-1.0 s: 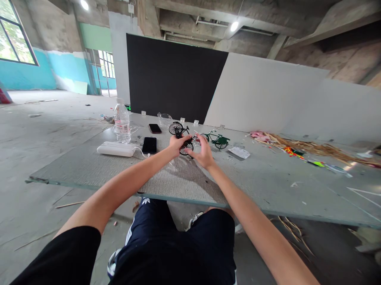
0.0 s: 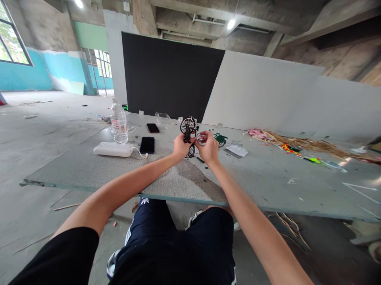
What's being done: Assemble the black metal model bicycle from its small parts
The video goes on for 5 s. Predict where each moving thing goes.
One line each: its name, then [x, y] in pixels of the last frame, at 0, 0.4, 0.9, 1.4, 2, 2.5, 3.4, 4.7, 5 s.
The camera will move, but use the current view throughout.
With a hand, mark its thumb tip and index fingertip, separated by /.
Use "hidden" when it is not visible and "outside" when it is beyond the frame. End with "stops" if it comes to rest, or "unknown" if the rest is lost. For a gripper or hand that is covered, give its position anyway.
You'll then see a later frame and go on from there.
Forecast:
left hand: [197, 139]/[194, 136] [197, 139]/[194, 135] [193, 134]/[190, 134] [192, 136]/[191, 137] [190, 133]/[191, 137] [186, 132]/[185, 132] [185, 135]/[182, 132] [180, 131]/[179, 131] [180, 131]/[178, 131]
right hand: [194, 138]/[200, 134] [195, 139]/[202, 134] [200, 137]/[199, 135] [198, 141]/[197, 138] [197, 140]/[197, 138] [204, 137]/[202, 137] [201, 139]/[200, 139] [205, 141]/[202, 135] [202, 143]/[203, 136]

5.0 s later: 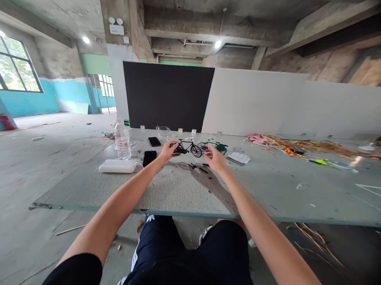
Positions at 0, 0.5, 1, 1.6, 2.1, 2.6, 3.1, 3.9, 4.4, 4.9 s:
black model bicycle: [186, 148] [188, 149] [187, 151] [190, 158] [188, 158] [184, 162] [188, 162] [187, 160] [188, 161] [183, 159]
small silver handlebar piece: hidden hidden hidden [200, 150] [199, 150] [190, 154] [188, 156] [189, 155] [191, 155] [185, 154]
left hand: [180, 143]/[178, 143] [181, 144]/[181, 144] [181, 144]/[180, 147] [184, 150]/[182, 151] [184, 150]/[183, 151] [183, 153]/[185, 152] [188, 163]/[186, 161] [187, 159]/[186, 162] [186, 157]/[187, 160] [188, 164]/[185, 159]
right hand: [203, 153]/[203, 147] [204, 152]/[201, 146] [203, 151]/[200, 149] [201, 151]/[199, 149] [200, 151]/[196, 149] [192, 155]/[189, 154] [191, 158]/[190, 159] [189, 156]/[188, 157] [194, 154]/[192, 156] [193, 154]/[193, 156]

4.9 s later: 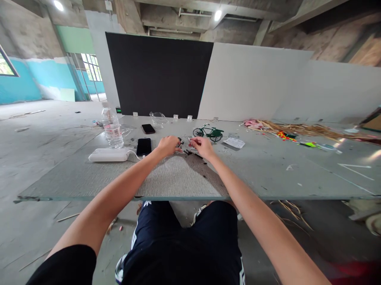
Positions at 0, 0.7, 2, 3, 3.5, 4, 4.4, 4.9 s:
left hand: [184, 151]/[181, 146] [184, 134]/[182, 134] [187, 138]/[185, 138] [188, 141]/[188, 138] [188, 142]/[190, 141] [185, 136]/[184, 136] stops
right hand: [189, 140]/[189, 142] [184, 150]/[183, 150] [194, 137]/[194, 136] [191, 140]/[191, 139] [190, 142]/[189, 141] [190, 154]/[188, 154] [193, 152]/[191, 151] [197, 149]/[196, 150]

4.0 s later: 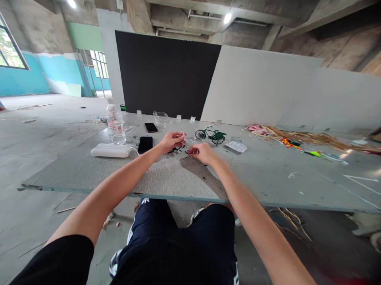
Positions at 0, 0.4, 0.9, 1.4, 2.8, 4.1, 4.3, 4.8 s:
small black screwdriver: [199, 157] [199, 157] [198, 152] [198, 154] [189, 153] [194, 142] stops
right hand: [191, 154]/[189, 154] [194, 153]/[192, 152] [198, 150]/[197, 151] [197, 153]/[196, 154] [191, 154]/[185, 155] [195, 142]/[190, 142] stops

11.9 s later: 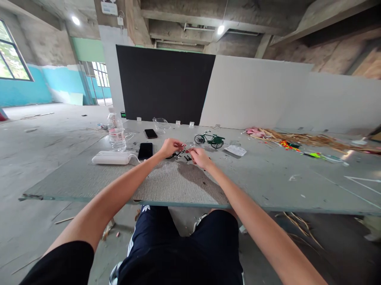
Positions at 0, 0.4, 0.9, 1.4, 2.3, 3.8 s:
right hand: [190, 149]/[186, 153] [190, 149]/[187, 153] [192, 150]/[189, 147] [190, 149]/[189, 154] [190, 148]/[188, 149] [193, 148]/[189, 144]

